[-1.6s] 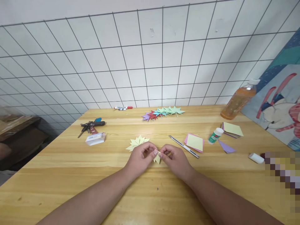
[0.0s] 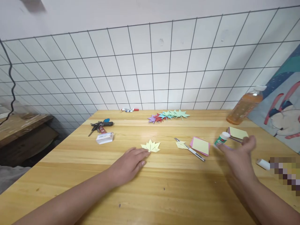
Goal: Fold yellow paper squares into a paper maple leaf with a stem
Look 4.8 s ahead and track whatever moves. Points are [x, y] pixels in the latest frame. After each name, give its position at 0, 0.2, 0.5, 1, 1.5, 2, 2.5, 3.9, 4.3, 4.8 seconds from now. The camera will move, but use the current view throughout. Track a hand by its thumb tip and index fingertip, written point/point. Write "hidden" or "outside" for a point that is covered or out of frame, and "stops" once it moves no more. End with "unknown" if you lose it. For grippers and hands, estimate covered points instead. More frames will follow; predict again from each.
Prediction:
yellow paper maple leaf: [151, 147] [154, 151] [156, 153] [158, 162] [157, 159] [155, 160] stops
green and white glue stick: [222, 139] [222, 137] [198, 133] [172, 148] [167, 155] [165, 154] [164, 151] [164, 152] [163, 149] [164, 153]
left hand: [143, 161]/[151, 153] [145, 160]/[153, 151] [153, 168]/[158, 156] [161, 189]/[162, 167] [162, 187]/[164, 167] [160, 188]/[163, 168] [160, 191]/[166, 171] [162, 190]/[165, 169] [163, 194]/[164, 170] [162, 202]/[163, 169]
right hand: [216, 141]/[247, 134] [215, 135]/[219, 132] [197, 138]/[198, 127] [168, 148]/[170, 151] [161, 157]/[165, 158] [161, 156]/[165, 158] [160, 154]/[164, 156] [160, 154]/[162, 155] [161, 151]/[162, 149] [161, 155]/[163, 156]

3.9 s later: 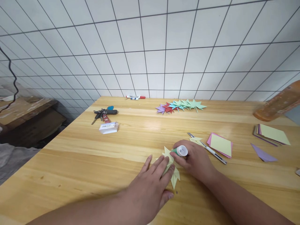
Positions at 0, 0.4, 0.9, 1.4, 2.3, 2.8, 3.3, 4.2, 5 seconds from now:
small folded yellow paper piece: [196, 140] [196, 140] [196, 140] [196, 140] [196, 140] [196, 140] [194, 141] [174, 176] [171, 167]
green and white glue stick: [180, 151] [179, 148] [180, 153] [181, 157] [245, 120] [240, 126] stops
left hand: [174, 192]/[177, 168] [175, 197]/[176, 169] [174, 206]/[175, 168] [175, 206]/[175, 166] [181, 207]/[181, 176] [179, 210]/[182, 176] [165, 172]/[172, 172] [173, 176]/[168, 176] [171, 169]/[169, 170]
right hand: [172, 152]/[175, 153] [173, 148]/[174, 145] [175, 153]/[176, 154] [173, 157]/[177, 159] [235, 122]/[244, 117] [238, 132]/[259, 119] [200, 151]/[195, 145] [186, 191]/[176, 189] [173, 166]/[177, 170]

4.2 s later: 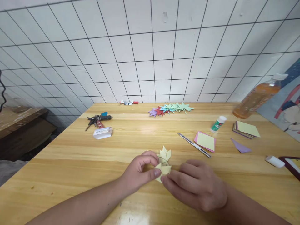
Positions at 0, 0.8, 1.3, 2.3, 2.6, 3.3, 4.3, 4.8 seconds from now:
small folded yellow paper piece: [163, 171] [161, 164] [163, 164] [173, 156] [171, 158] [169, 157] stops
yellow paper maple leaf: [164, 161] [164, 168] [164, 168] [167, 167] [166, 169] stops
left hand: [161, 171]/[158, 172] [161, 166]/[160, 167] [162, 166]/[158, 169] [170, 198]/[169, 166] [171, 196]/[169, 166] [170, 196]/[170, 165] [170, 198]/[171, 166] [169, 194]/[170, 164]
right hand: [172, 181]/[163, 181] [162, 162]/[166, 165] [162, 165]/[162, 167] [174, 151]/[173, 149] [175, 152]/[175, 154] [173, 153]/[172, 155] stops

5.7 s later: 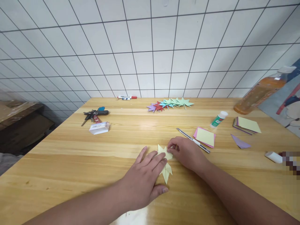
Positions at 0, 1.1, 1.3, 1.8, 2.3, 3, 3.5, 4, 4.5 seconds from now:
yellow paper maple leaf: [165, 165] [165, 159] [166, 163] [169, 181] [165, 179] [176, 132] [174, 118] [175, 124] [175, 124]
left hand: [167, 191]/[170, 163] [168, 190]/[169, 163] [167, 190]/[169, 163] [158, 160]/[151, 137] [159, 158]/[156, 152] [141, 141]/[139, 131] [142, 143]/[140, 134] [158, 149]/[159, 135] [163, 161]/[161, 145]
right hand: [171, 149]/[169, 150] [180, 151]/[164, 150] [178, 147]/[165, 141] [175, 149]/[173, 151] [174, 152]/[167, 149] [178, 139]/[179, 127] [169, 148]/[167, 135] [213, 142]/[204, 135] [211, 145]/[206, 146]

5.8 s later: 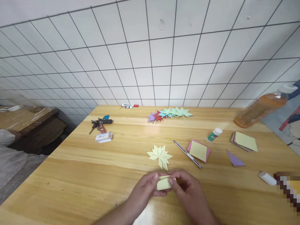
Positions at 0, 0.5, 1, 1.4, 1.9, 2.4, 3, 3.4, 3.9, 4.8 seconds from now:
yellow paper square: [164, 183] [162, 177] [166, 178] [166, 180] [164, 181] [165, 183] [161, 190] [162, 197] [158, 189] [160, 191]
left hand: [158, 174]/[168, 177] [164, 178]/[165, 173] [167, 182]/[168, 184] [164, 180]/[169, 185] [161, 179]/[161, 188] [162, 181]/[162, 190] [161, 181]/[162, 186] [164, 186]/[164, 185] [157, 176]/[156, 182] [160, 179]/[158, 183]
right hand: [169, 178]/[169, 181] [169, 177]/[168, 175] [172, 174]/[174, 182] [172, 174]/[175, 183] [167, 181]/[166, 180] [168, 179]/[169, 184] [164, 185]/[168, 191] [164, 188]/[169, 199] [163, 188]/[165, 197] [165, 187]/[166, 196]

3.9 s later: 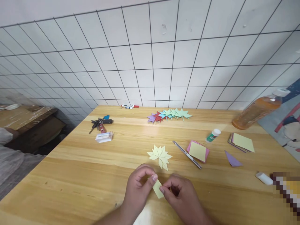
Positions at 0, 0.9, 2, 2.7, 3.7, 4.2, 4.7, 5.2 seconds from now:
yellow paper square: [158, 188] [160, 190] [155, 167] [147, 160] stops
silver utility knife: [187, 154] [187, 154] [184, 158] [186, 164] [167, 175] stops
left hand: [158, 175]/[156, 181] [160, 177]/[159, 182] [158, 172]/[159, 173] [151, 164]/[151, 163] stops
right hand: [163, 187]/[165, 196] [165, 186]/[166, 195] [187, 163]/[185, 159] [189, 168]/[188, 166] [174, 182]/[170, 180] stops

